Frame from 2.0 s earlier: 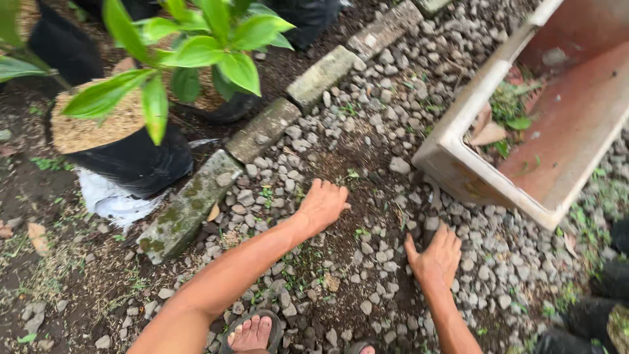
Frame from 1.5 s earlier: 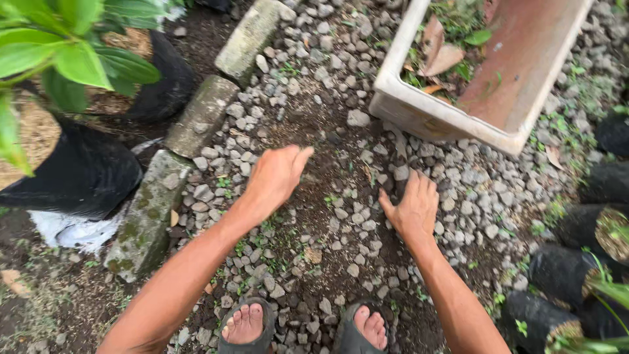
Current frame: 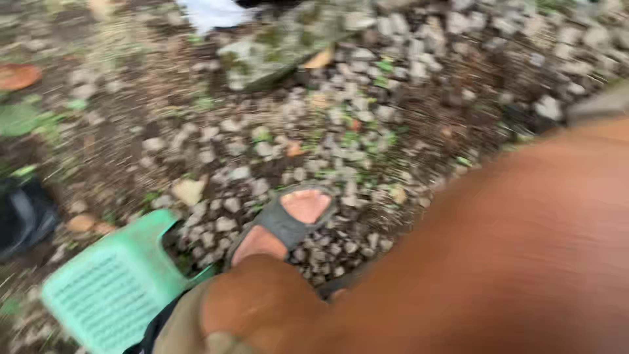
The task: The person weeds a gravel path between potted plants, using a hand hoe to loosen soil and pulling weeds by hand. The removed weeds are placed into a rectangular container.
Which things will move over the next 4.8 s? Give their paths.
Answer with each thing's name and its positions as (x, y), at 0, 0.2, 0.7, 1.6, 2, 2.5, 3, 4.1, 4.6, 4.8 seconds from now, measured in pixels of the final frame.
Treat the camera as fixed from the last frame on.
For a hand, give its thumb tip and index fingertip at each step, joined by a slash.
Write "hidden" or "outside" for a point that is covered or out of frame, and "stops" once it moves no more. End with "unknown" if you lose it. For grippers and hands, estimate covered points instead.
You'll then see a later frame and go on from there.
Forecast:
hand hoe with wooden handle: (535, 203) (535, 203) (535, 203) (535, 203) (535, 203) (523, 190) (513, 181) (444, 119) (436, 180) (402, 170)
small bunch of green weeds: hidden (513, 154) (507, 124) (448, 162) (501, 180) outside outside hidden hidden hidden
right hand: (513, 168)/(528, 156) (535, 181)/(544, 173) (501, 164)/(514, 136) (461, 170)/(461, 158) (540, 172)/(541, 162) (592, 189)/outside (480, 206)/(502, 204) (435, 175)/(457, 146) (441, 223)/(451, 198) (422, 203)/(438, 179)

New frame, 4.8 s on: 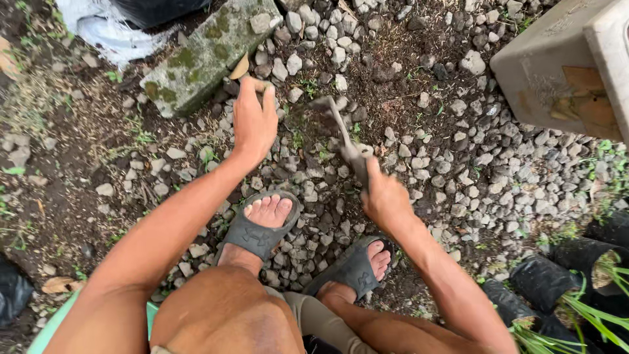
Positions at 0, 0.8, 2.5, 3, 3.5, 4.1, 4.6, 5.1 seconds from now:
hand hoe with wooden handle: (352, 152) (356, 124) (428, 138) stops
clump of weeds with soil: (297, 138) (297, 138) (319, 84) hidden hidden (324, 143) (542, 66) outside
left hand: (273, 89)/(263, 91) (296, 115)/(287, 111) (292, 72)/(299, 64) (306, 62)/(309, 57) (310, 73)/(310, 68) (326, 140)/(333, 132) (370, 168)/(406, 137) (310, 174)/(342, 156)
right hand: (378, 179)/(386, 152) (382, 161)/(389, 143) (308, 139)/(310, 136) unknown

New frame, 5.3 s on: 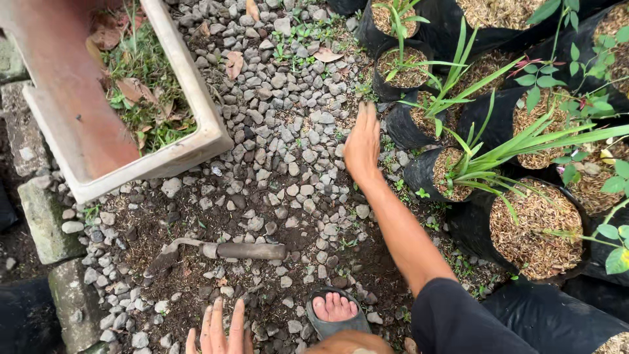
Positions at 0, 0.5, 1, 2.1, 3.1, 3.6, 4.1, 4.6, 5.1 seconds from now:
rectangular plastic container: (113, 93) (113, 93) (113, 93) (155, 88) (154, 96) (192, 115) (207, 126) (205, 133) (192, 152)
tuft of grassy weeds: (366, 90) (367, 93) (170, 107) hidden hidden hidden hidden hidden hidden
small green weed sprig: hidden hidden hidden (382, 142) (238, 88) hidden hidden hidden hidden
left hand: (244, 330)/(239, 297) (255, 297)/(254, 266) (209, 188)/(179, 153) (203, 181)/(186, 157) (215, 160)/(194, 158) (211, 163)/(186, 164) (203, 163)/(191, 158) (205, 161)/(190, 153) (177, 171)/(167, 183)
right hand: (355, 132)/(356, 101) (361, 104)/(361, 101) (213, 127)/(206, 74) (381, 145)/(379, 138) (275, 121)/(273, 93) (343, 171)/(337, 168) (394, 210)/(391, 205) (418, 206)/(423, 196) (412, 245)/(415, 239)

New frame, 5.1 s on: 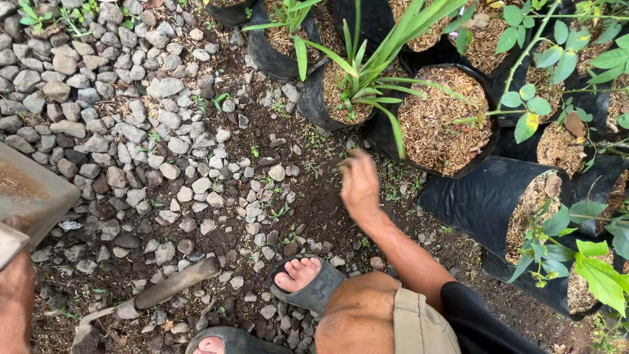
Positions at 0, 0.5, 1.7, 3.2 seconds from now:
rectangular plastic container: (27, 197) (21, 196) outside outside
hand hoe with wooden handle: (128, 309) (128, 309) (128, 309) (102, 291)
left hand: (24, 231)/(27, 247) (22, 229)/(15, 245) (36, 217)/outside (161, 261)/(140, 243)
right hand: (340, 169)/(340, 162) (325, 159)/(324, 152) (314, 147)/(316, 151) outside

